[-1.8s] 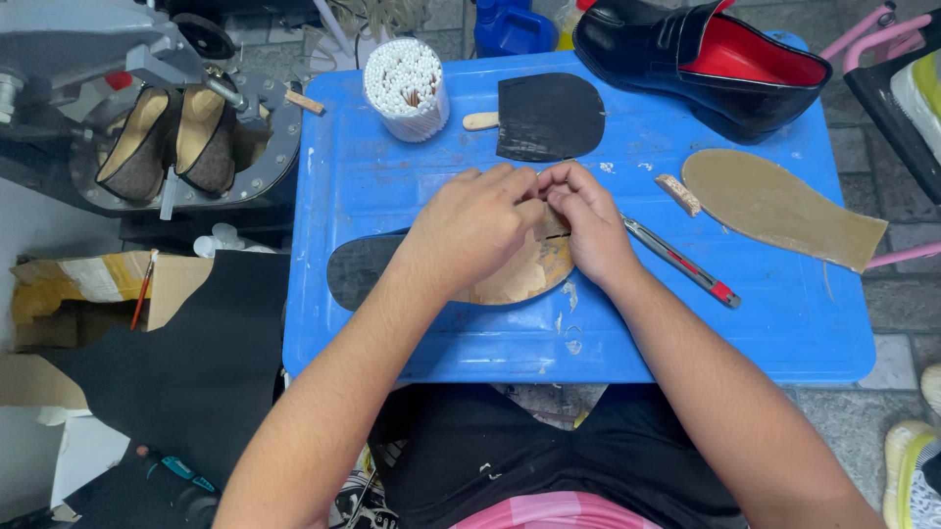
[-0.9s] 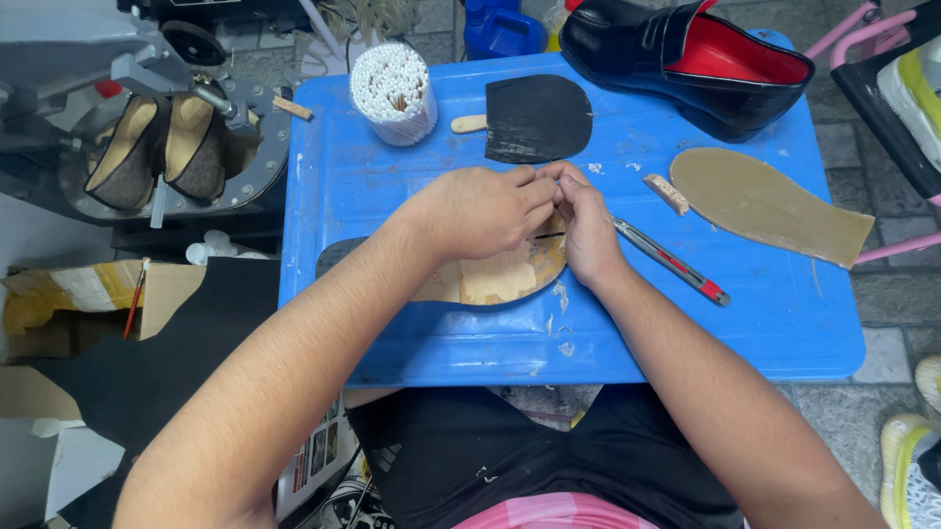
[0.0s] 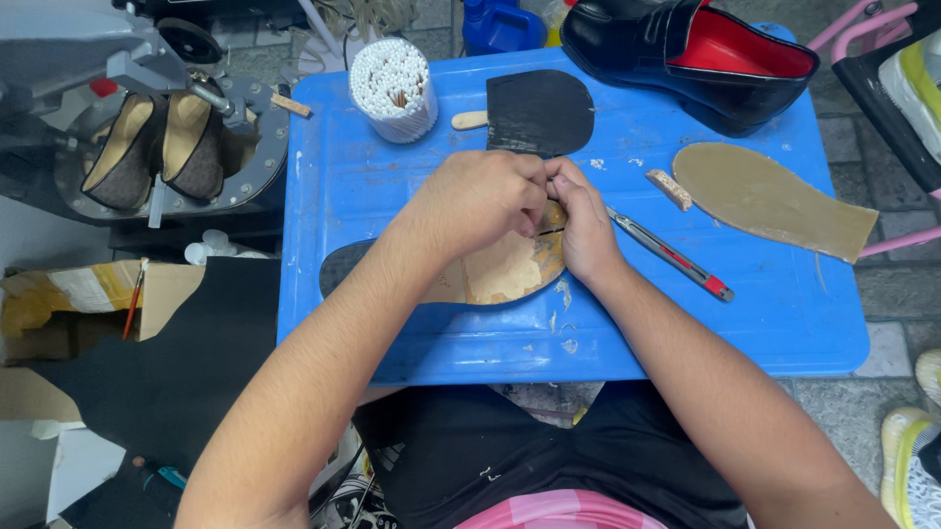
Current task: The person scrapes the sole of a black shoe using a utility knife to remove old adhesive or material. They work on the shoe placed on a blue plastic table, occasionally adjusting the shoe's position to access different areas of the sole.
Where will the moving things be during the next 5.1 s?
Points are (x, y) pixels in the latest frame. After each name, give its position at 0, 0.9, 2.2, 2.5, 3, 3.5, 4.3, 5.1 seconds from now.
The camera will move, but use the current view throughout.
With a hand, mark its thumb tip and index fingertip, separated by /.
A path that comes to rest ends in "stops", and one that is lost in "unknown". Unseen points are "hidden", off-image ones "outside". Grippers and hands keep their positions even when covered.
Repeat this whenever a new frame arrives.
black shoe with worn tan sole: (444, 263) (443, 266) (441, 268) (441, 275) (467, 308) (466, 306) (464, 301) (465, 288)
left hand: (528, 231)/(524, 222) (528, 170)/(521, 169) (494, 244)/(488, 226) (510, 248)/(514, 236) (533, 255)/(528, 246) (531, 244)/(526, 243) (527, 267)/(539, 244) (531, 229)/(529, 220)
right hand: (562, 178)/(532, 182) (556, 183)/(526, 186) (539, 211)/(527, 204) (541, 203)/(535, 184) (526, 209)/(520, 189) (581, 165)/(532, 180) (580, 169)/(542, 173) (579, 169)/(546, 171)

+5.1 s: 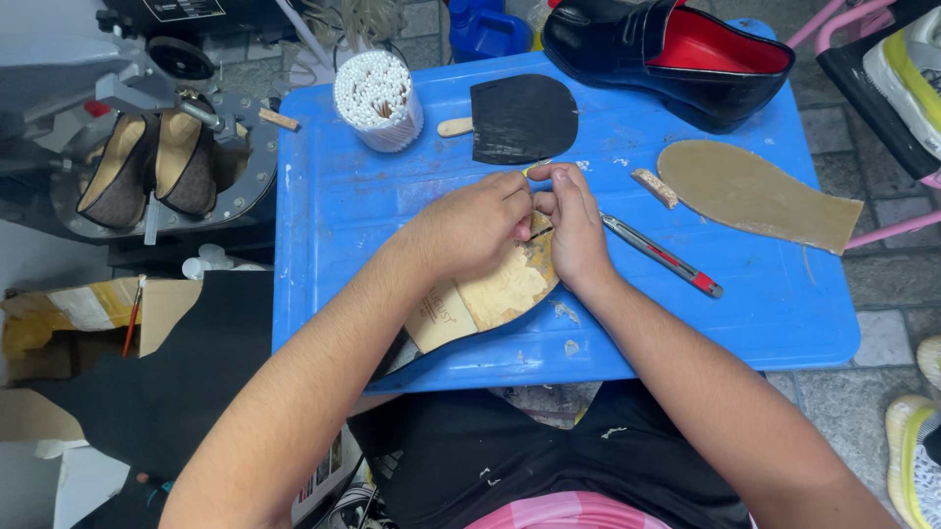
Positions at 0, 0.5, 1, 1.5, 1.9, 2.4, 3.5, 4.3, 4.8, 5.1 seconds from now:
left hand: (519, 233)/(516, 224) (520, 256)/(520, 223) (527, 231)/(516, 217) (529, 214)/(514, 200) (518, 211)/(503, 205) (525, 208)/(511, 202) (507, 224)/(505, 225) (514, 241)/(526, 220) (520, 227)/(515, 206) (517, 218)/(510, 194)
right hand: (563, 172)/(532, 176) (565, 175)/(535, 177) (559, 173)/(531, 177) (547, 194)/(534, 181) (506, 232)/(527, 183) (516, 229)/(518, 178) (537, 211)/(527, 171) (538, 214)/(521, 160) (547, 215)/(527, 149) (547, 215)/(530, 152)

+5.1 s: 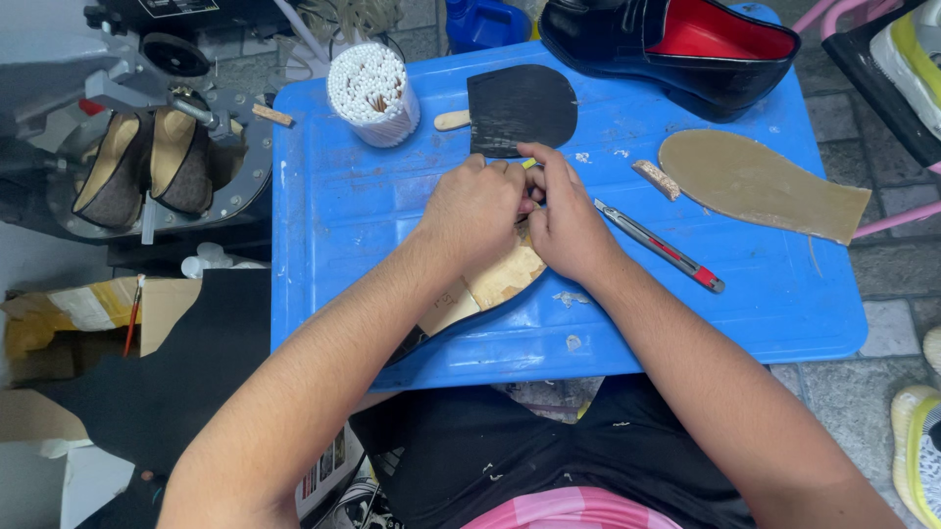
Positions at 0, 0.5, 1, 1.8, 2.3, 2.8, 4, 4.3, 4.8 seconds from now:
black shoe with worn tan sole: (451, 287) (448, 286) (450, 285) (449, 285) (419, 280) (430, 293) stops
red and silver utility knife: (660, 245) (660, 245) (660, 245) (660, 245) (651, 242) (567, 298) (557, 288) (557, 286) (567, 286)
left hand: (515, 214)/(507, 190) (512, 224)/(517, 212) (522, 210)/(507, 192) (501, 354)/(453, 207) (484, 301)/(447, 210) (483, 246)/(460, 214) (480, 236)/(455, 210) stops
right hand: (545, 211)/(526, 147) (540, 210)/(526, 148) (548, 209)/(528, 146) (546, 211)/(519, 175) (621, 240)/(627, 214) (533, 303)/(533, 277) (526, 280)/(515, 249) (523, 272)/(512, 244) (536, 276)/(527, 242)

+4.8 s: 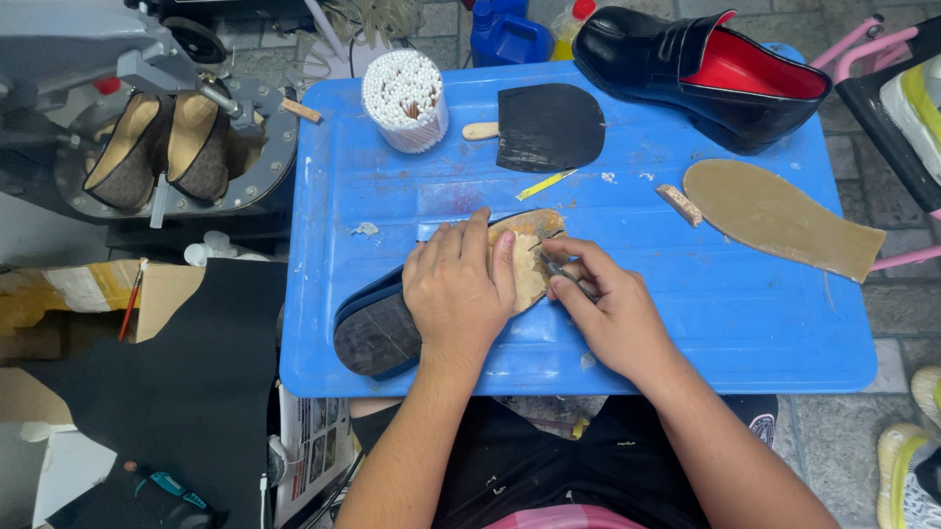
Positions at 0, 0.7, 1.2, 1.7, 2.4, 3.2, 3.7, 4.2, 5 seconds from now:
red and silver utility knife: (591, 295) (584, 295) (576, 297) (583, 288) (591, 285) (589, 289) (599, 283) (617, 263) (611, 284)
right hand: (558, 283)/(549, 249) (543, 281)/(539, 246) (541, 273)/(537, 245) (551, 262)/(547, 235) (546, 273)/(533, 243) (554, 270)/(544, 249) (551, 276)/(542, 253) (555, 265)/(546, 250) (548, 272)/(545, 254)

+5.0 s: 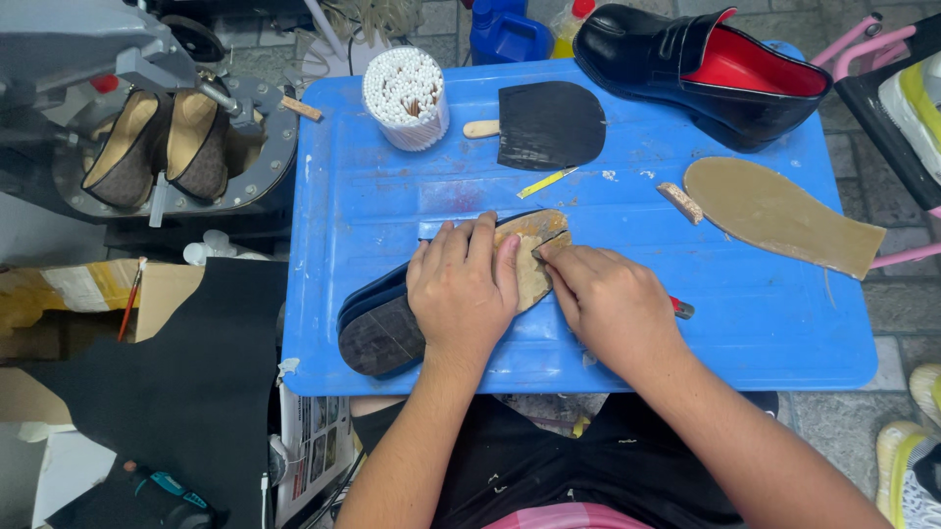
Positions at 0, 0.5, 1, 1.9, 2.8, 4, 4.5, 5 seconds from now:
red and silver utility knife: (615, 284) (605, 301) (616, 293) (593, 292) (659, 265) (567, 278) (577, 269) (565, 276)
left hand: (512, 237)/(488, 215) (511, 236)/(487, 214) (511, 238)/(486, 215) (511, 236)/(487, 214) (524, 272)/(544, 244) (529, 196)/(539, 186) stops
right hand: (551, 272)/(548, 253) (553, 279)/(550, 257) (557, 280)/(553, 261) (551, 271)/(545, 248) (611, 244)/(601, 220) (526, 256)/(525, 228) (550, 235)/(543, 217) (531, 257)/(528, 230)

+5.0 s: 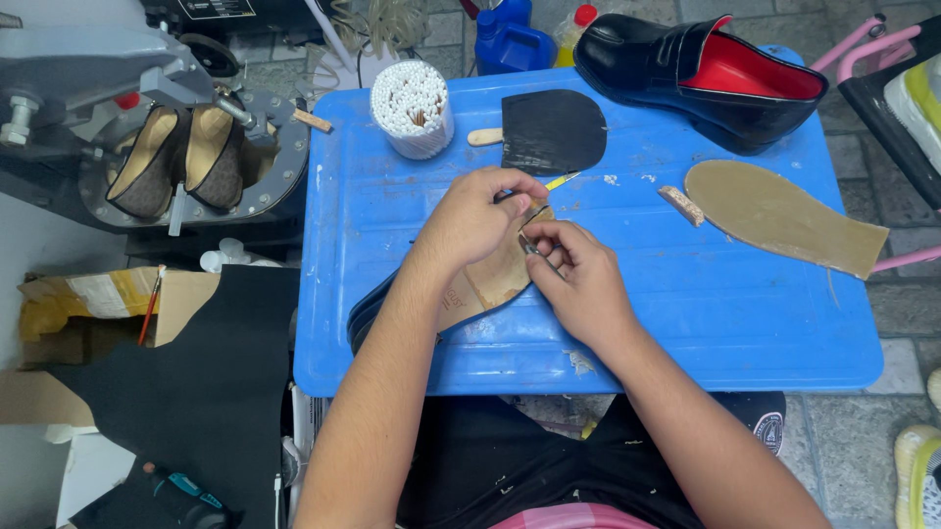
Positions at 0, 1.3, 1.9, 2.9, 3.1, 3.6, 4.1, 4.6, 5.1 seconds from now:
left hand: (529, 202)/(540, 192) (531, 200)/(541, 192) (531, 201)/(543, 193) (515, 237)/(515, 225) (524, 240)/(526, 223) (528, 212)/(531, 200) (517, 222)/(520, 206) (528, 217)/(525, 200) (528, 204)/(522, 185)
right hand: (533, 259)/(530, 233) (533, 252)/(532, 224) (534, 248)/(537, 223) (532, 267)/(533, 186) (538, 256)/(530, 190) (533, 254)/(532, 195) (532, 255)/(531, 188) (539, 245)/(546, 154) (536, 226)/(545, 167)

